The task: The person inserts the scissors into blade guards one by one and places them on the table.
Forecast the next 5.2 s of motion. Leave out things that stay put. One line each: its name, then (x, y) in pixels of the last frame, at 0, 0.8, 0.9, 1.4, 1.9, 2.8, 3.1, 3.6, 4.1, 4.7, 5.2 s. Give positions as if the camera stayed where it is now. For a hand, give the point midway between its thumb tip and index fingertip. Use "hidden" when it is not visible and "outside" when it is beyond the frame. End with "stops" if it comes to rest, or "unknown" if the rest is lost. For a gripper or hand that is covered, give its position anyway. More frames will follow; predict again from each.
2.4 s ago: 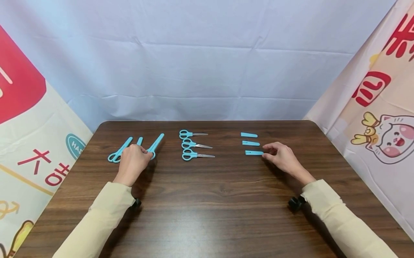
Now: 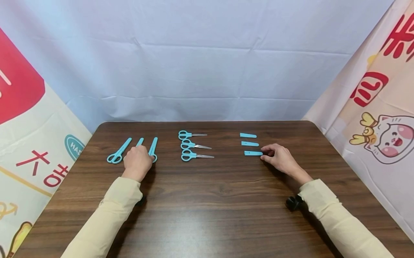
left hand: (156, 160) (176, 149) (179, 150) (187, 151) (190, 152) (192, 154) stops

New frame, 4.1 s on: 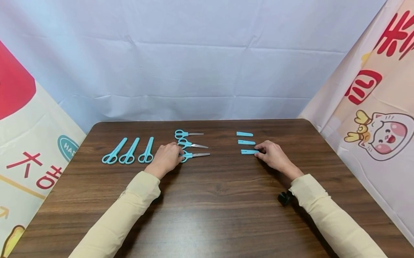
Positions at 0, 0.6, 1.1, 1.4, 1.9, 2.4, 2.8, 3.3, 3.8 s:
blue-handled scissors: (192, 156) (192, 156) (192, 156) (192, 157) (193, 156) (195, 157) (195, 161) (197, 167) (199, 169)
blue blade guard: (250, 152) (250, 152) (250, 152) (250, 153) (247, 152) (241, 154) (239, 157) (237, 164) (237, 168)
left hand: (188, 155) (189, 155) (189, 155) (189, 156) (190, 158) (192, 160) (191, 164) (192, 171) (194, 175)
right hand: (260, 151) (259, 152) (259, 152) (259, 154) (256, 154) (251, 156) (248, 160) (247, 168) (247, 171)

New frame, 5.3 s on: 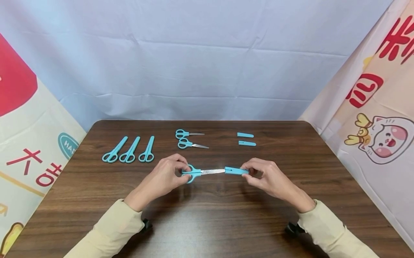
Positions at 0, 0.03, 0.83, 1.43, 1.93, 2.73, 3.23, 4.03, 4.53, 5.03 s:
blue-handled scissors: (201, 172) (200, 172) (205, 174) (210, 175) (210, 174) stops
blue blade guard: (237, 171) (237, 171) (232, 173) (229, 174) stops
left hand: (195, 176) (195, 176) (200, 177) (204, 177) (204, 177) (204, 177) (205, 176) (207, 174) stops
right hand: (247, 175) (247, 175) (243, 176) (239, 176) (240, 175) (240, 172) (240, 171) (238, 172) stops

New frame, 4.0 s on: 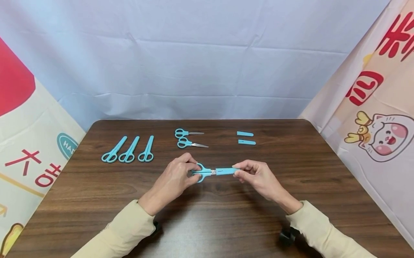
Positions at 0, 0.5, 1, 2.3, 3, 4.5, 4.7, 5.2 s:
blue-handled scissors: (211, 172) (212, 172) (212, 171) (211, 172) (208, 172) (131, 170) (118, 174) (102, 181)
blue blade guard: (228, 171) (227, 171) (227, 171) (223, 172) (220, 171) (142, 160) (130, 161) (113, 168)
left hand: (206, 174) (207, 173) (207, 173) (207, 173) (203, 175) (129, 178) (118, 181) (101, 190)
right hand: (238, 171) (238, 171) (236, 171) (234, 172) (229, 171) (262, 149) (263, 149) (268, 146)

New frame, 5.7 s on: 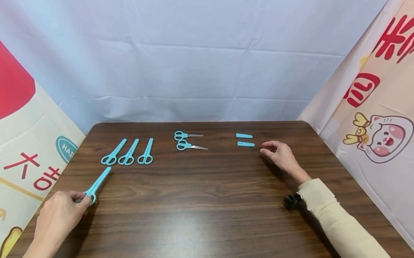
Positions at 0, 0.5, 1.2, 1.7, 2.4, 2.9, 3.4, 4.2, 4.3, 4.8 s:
left hand: (93, 198) (94, 203) (96, 205) (97, 195) (139, 165) (163, 151) (181, 145) (185, 142) stops
right hand: (266, 147) (265, 147) (260, 145) (259, 144) (256, 143) stops

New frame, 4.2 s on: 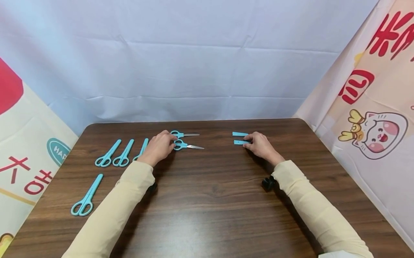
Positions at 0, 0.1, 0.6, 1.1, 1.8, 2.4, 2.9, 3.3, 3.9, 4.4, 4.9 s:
blue-handled scissors: (187, 146) (187, 146) (187, 146) (187, 146) (188, 147) (187, 146) (186, 146) (187, 148) (191, 155) (192, 161) (193, 165)
blue blade guard: (243, 143) (243, 143) (243, 143) (243, 143) (242, 143) (242, 142) (239, 143) (235, 145) (232, 152) (230, 160) (229, 166)
left hand: (181, 142) (182, 142) (183, 144) (183, 146) (185, 147) (184, 146) (183, 147) (184, 150) (186, 158) (187, 164) (189, 169)
right hand: (248, 142) (248, 142) (250, 142) (250, 142) (250, 143) (249, 144) (247, 146) (244, 148) (240, 156) (239, 163) (237, 169)

